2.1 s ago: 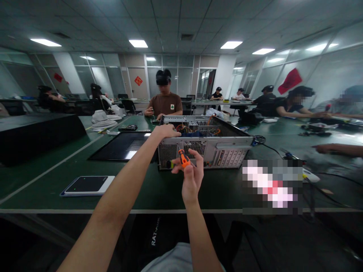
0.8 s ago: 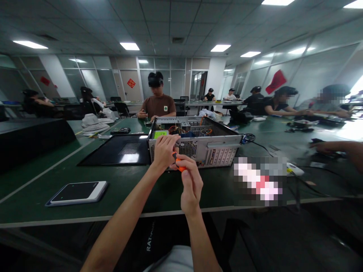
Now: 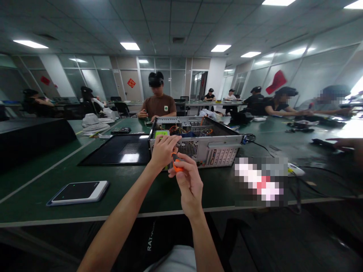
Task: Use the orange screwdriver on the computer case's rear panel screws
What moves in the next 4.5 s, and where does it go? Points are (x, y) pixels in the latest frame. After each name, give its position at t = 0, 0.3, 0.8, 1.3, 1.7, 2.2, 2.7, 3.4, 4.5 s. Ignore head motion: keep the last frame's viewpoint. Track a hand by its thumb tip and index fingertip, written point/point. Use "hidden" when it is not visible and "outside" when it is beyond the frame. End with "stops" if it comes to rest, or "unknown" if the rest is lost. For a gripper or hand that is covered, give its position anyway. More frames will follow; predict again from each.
orange and black screwdriver: (176, 161) (173, 167) (173, 167) (172, 169) (174, 167) (175, 166) (174, 166) (174, 167) (187, 161)
left hand: (172, 146)/(181, 138) (172, 147)/(182, 138) (172, 146)/(181, 138) (172, 146)/(181, 137) (172, 146)/(181, 138) (172, 146)/(181, 138) (172, 145)/(181, 138) (172, 146)/(181, 138) (170, 142)/(173, 135)
right hand: (178, 173)/(174, 165) (165, 178)/(168, 168) (167, 174)/(172, 163) (163, 177)/(168, 167) (170, 175)/(171, 162) (171, 175)/(170, 166) (171, 175)/(176, 161) (168, 176)/(172, 164) (193, 175)/(190, 161)

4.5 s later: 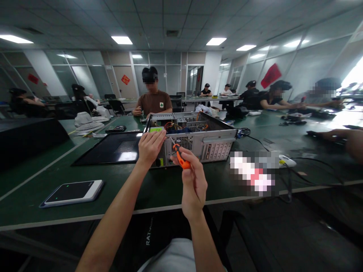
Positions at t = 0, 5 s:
orange and black screwdriver: (180, 156) (155, 177)
left hand: (164, 138)/(167, 131) (163, 164)/(156, 169)
right hand: (185, 169)/(182, 156) (148, 190)/(146, 181)

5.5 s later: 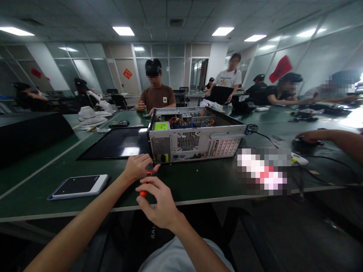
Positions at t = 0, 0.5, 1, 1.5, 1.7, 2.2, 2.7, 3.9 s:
left hand: (158, 163)/(148, 166) (157, 162)/(150, 167) (154, 161)/(149, 167) (158, 161)/(169, 153) (156, 160)/(168, 150) stops
right hand: (138, 199)/(135, 192) (138, 200)/(133, 194) (138, 202)/(135, 195) (138, 201)/(143, 193) (139, 202)/(138, 194) (137, 202)/(136, 192) (138, 199)/(136, 188) (134, 202)/(136, 189)

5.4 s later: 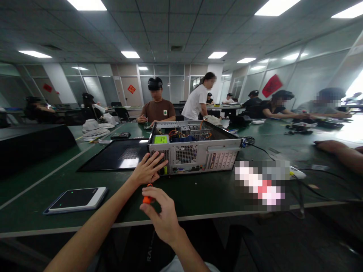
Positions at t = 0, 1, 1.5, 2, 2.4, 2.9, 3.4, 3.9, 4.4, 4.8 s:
orange and black screwdriver: (148, 195) (206, 176) (199, 178) (203, 179) (199, 179) (203, 177) stops
small metal screw: hidden hidden hidden (151, 186) (155, 183) (175, 169) stops
left hand: (156, 171)/(167, 161) (152, 179)/(153, 178) (151, 187)/(153, 187) (147, 183)/(151, 181) (152, 183)/(153, 184) (172, 169)/(173, 170) (171, 168)/(174, 167) (171, 168)/(173, 167) (173, 170)/(175, 166) (173, 171)/(175, 167)
right hand: (140, 206)/(140, 195) (223, 174)/(216, 175) (215, 175)/(208, 175) (219, 177)/(212, 176) (214, 177)/(207, 176) (219, 178)/(213, 176) (218, 178)/(212, 176) stops

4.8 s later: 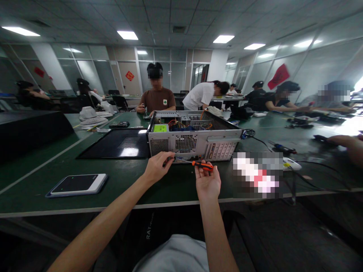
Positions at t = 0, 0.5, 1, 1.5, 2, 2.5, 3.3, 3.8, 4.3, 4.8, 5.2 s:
orange and black screwdriver: (199, 165) (200, 163) (191, 159) (173, 162) (170, 163) (171, 161) (174, 159) (169, 161) (173, 159) (172, 157) (168, 155)
small metal screw: (174, 156) (174, 158) (171, 145) (170, 139) (170, 140) (170, 139) (170, 139) (170, 139) (170, 139) hidden hidden
left hand: (172, 160)/(174, 155) (172, 159)/(173, 156) (167, 149)/(169, 145) (167, 141)/(169, 130) (168, 140)/(167, 132) (168, 140)/(164, 131) (167, 141)/(164, 129) (167, 142)/(164, 132) (153, 117)/(153, 114) (175, 131)/(168, 124) (173, 130)/(167, 124)
right hand: (215, 166)/(210, 164) (217, 163)/(210, 165) (203, 164)/(203, 159) (172, 176)/(176, 167) (168, 176)/(170, 168) (169, 174)/(172, 167) (171, 168)/(178, 161) (165, 171)/(171, 164) (168, 165)/(175, 159) (166, 162)/(162, 157) (164, 165)/(167, 152)

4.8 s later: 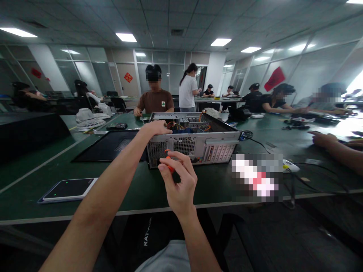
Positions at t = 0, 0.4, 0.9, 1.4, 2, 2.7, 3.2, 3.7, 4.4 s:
right hand: (163, 166)/(158, 162) (161, 169)/(164, 155) (167, 165)/(163, 157) (165, 167)/(169, 157) (161, 169)/(169, 161) (167, 166)/(165, 154) (167, 167)/(170, 155) (163, 168)/(167, 158) (159, 170)/(167, 165)

